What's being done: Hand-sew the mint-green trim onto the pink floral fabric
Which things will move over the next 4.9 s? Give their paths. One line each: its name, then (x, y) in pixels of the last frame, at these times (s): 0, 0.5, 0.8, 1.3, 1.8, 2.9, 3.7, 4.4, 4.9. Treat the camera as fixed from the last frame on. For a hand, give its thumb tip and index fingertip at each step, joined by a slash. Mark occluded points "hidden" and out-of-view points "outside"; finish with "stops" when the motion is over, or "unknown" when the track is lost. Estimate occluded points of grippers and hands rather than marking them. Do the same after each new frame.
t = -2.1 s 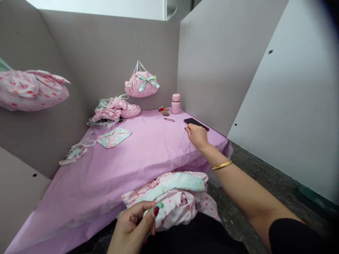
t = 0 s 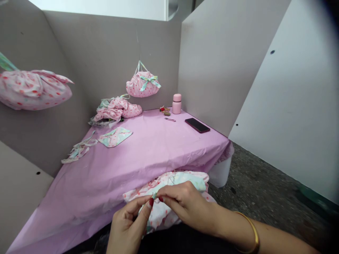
mint-green fabric trim: (154, 195) (156, 197) (155, 198) (155, 205) (153, 196) (158, 204) stops
sewing needle with thread: (157, 196) (157, 197) (156, 198) (155, 200) (162, 191) (191, 139) (182, 144) (165, 174) (167, 165)
left hand: (154, 200)/(156, 196) (152, 205)/(156, 199) (152, 206)/(155, 202) (154, 209)/(158, 203) (149, 203)/(151, 199) (157, 201)/(158, 206) (156, 201)/(158, 206) (157, 203)/(157, 204) (159, 204)/(160, 206)
right hand: (162, 198)/(156, 207) (164, 200)/(156, 202) (163, 200)/(157, 204) (154, 197)/(147, 193) (161, 190)/(166, 199) (193, 134)/(197, 138) (182, 142)/(185, 149) (166, 170)/(174, 176) (168, 166)/(167, 167)

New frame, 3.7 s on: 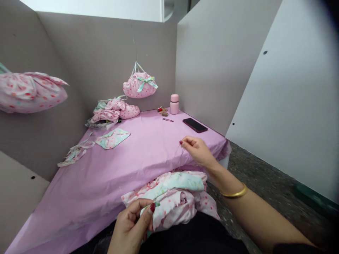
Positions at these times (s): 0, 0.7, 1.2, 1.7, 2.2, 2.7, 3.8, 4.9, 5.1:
mint-green fabric trim: (157, 205) (157, 203) (159, 204) (158, 203) (158, 203) (156, 202) stops
sewing needle with thread: (180, 144) (163, 175) (165, 165) (163, 192) (160, 193) (157, 200) stops
left hand: (154, 202)/(156, 207) (155, 204)/(155, 205) (157, 205)/(158, 207) (156, 204)/(159, 205) (156, 206)/(159, 207) (155, 206)/(159, 204) (152, 203)/(155, 200) stops
right hand: (180, 142)/(183, 149) (163, 170)/(172, 176) (166, 167)/(165, 168) (168, 192)/(170, 197) (160, 194)/(165, 200) (158, 203)/(158, 205) (159, 204)/(156, 210) (162, 202)/(151, 195) (163, 203)/(152, 203)

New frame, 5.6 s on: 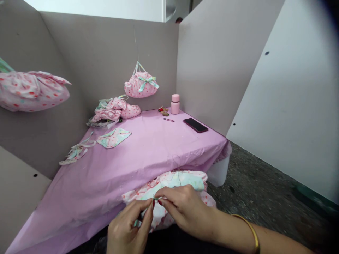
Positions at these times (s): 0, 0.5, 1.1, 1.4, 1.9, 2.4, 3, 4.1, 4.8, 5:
mint-green fabric trim: (155, 200) (155, 205) (150, 194) (148, 197) (157, 200) (158, 202) (160, 202) (159, 202) (157, 199) (154, 196)
sewing needle with thread: (157, 199) (156, 201) (157, 202) (157, 195) (161, 174) (212, 129) (185, 144) (160, 198) (159, 198) (162, 190)
left hand: (151, 207)/(155, 205) (153, 209)/(159, 205) (148, 201)/(148, 198) (148, 197)/(148, 200) (157, 202)/(159, 206) (156, 202)/(157, 204) (157, 203)/(159, 206) (157, 204)/(160, 204) (156, 203)/(159, 200) (152, 201)/(154, 198)
right hand: (163, 200)/(154, 202) (156, 196)/(144, 190) (156, 200)/(160, 209) (158, 196)/(155, 196) (161, 173)/(164, 176) (199, 129)/(201, 134) (186, 142)/(191, 150) (161, 210)/(161, 204) (161, 198)/(159, 199) (166, 189)/(161, 191)

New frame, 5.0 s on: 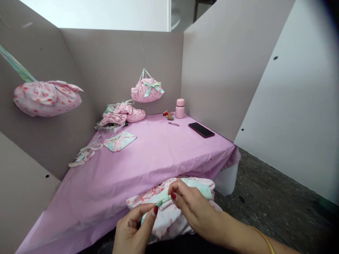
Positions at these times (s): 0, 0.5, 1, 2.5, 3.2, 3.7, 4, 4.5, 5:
mint-green fabric trim: (159, 203) (156, 204) (157, 203) (158, 213) (152, 201) (159, 209) (159, 213) (162, 210) (163, 213)
sewing needle with thread: (168, 197) (159, 206) (159, 205) (158, 208) (158, 214) (159, 203) (158, 207) (166, 179) (210, 139)
left hand: (158, 208)/(159, 205) (157, 208)/(158, 205) (156, 208)/(158, 203) (155, 217)/(161, 212) (150, 205)/(150, 205) (158, 214)/(162, 211) (158, 215)/(164, 211) (160, 210)/(161, 216) (160, 209)/(161, 219)
right hand: (172, 196)/(166, 198) (164, 206)/(159, 215) (165, 209)/(159, 217) (158, 205)/(149, 198) (156, 218)/(159, 231) (158, 200)/(159, 204) (160, 208)/(158, 211) (166, 178)/(168, 182) (198, 138)/(200, 143)

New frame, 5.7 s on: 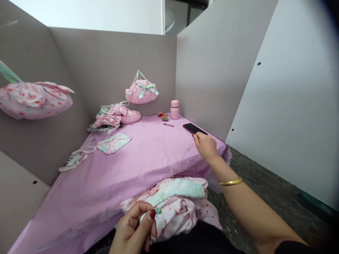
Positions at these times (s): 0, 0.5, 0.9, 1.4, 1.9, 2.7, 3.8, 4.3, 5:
mint-green fabric trim: (157, 211) (161, 211) (160, 209) (159, 206) (157, 210) (157, 206) (154, 205) (155, 204) (155, 207)
sewing needle with thread: (193, 137) (165, 184) (164, 182) (163, 202) (162, 203) (160, 202) (157, 207) stops
left hand: (156, 208)/(156, 215) (159, 207)/(159, 217) (158, 207)/(159, 216) (158, 211)/(161, 210) (160, 215)/(161, 207) (156, 210)/(157, 209) (154, 208)/(155, 207) (154, 210)/(155, 207) (152, 214)/(155, 213)
right hand: (192, 137)/(192, 140) (165, 183)/(178, 189) (164, 187)/(163, 187) (165, 204)/(164, 209) (165, 204)/(165, 209) (162, 202)/(161, 201) (163, 209)/(160, 220) (164, 210)/(153, 212) (163, 208)/(153, 211)

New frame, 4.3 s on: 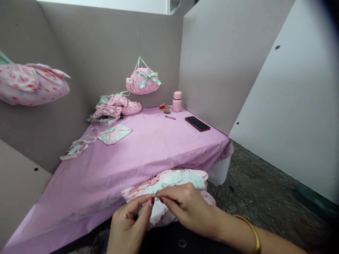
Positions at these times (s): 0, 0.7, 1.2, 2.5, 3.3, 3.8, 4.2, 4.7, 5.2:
mint-green fabric trim: (155, 195) (155, 197) (155, 199) (156, 199) (160, 202) (160, 204) (162, 206) (160, 201) (156, 196)
sewing needle with thread: (157, 196) (157, 197) (156, 196) (156, 192) (173, 159) (185, 145) (160, 199) (157, 189) (160, 198)
left hand: (154, 201)/(155, 198) (151, 204)/(155, 203) (154, 205)/(158, 202) (155, 201)/(158, 203) (160, 200)/(160, 206) (161, 201)/(161, 207) (162, 203)/(162, 209) (160, 201)/(160, 209) (154, 199)/(153, 199)
right hand: (164, 200)/(153, 202) (163, 199)/(153, 202) (156, 192)/(146, 186) (155, 191)/(158, 194) (181, 161)/(182, 160) (185, 144)/(188, 150) (159, 196)/(173, 202) (157, 185)/(165, 196) (152, 209)/(153, 207)

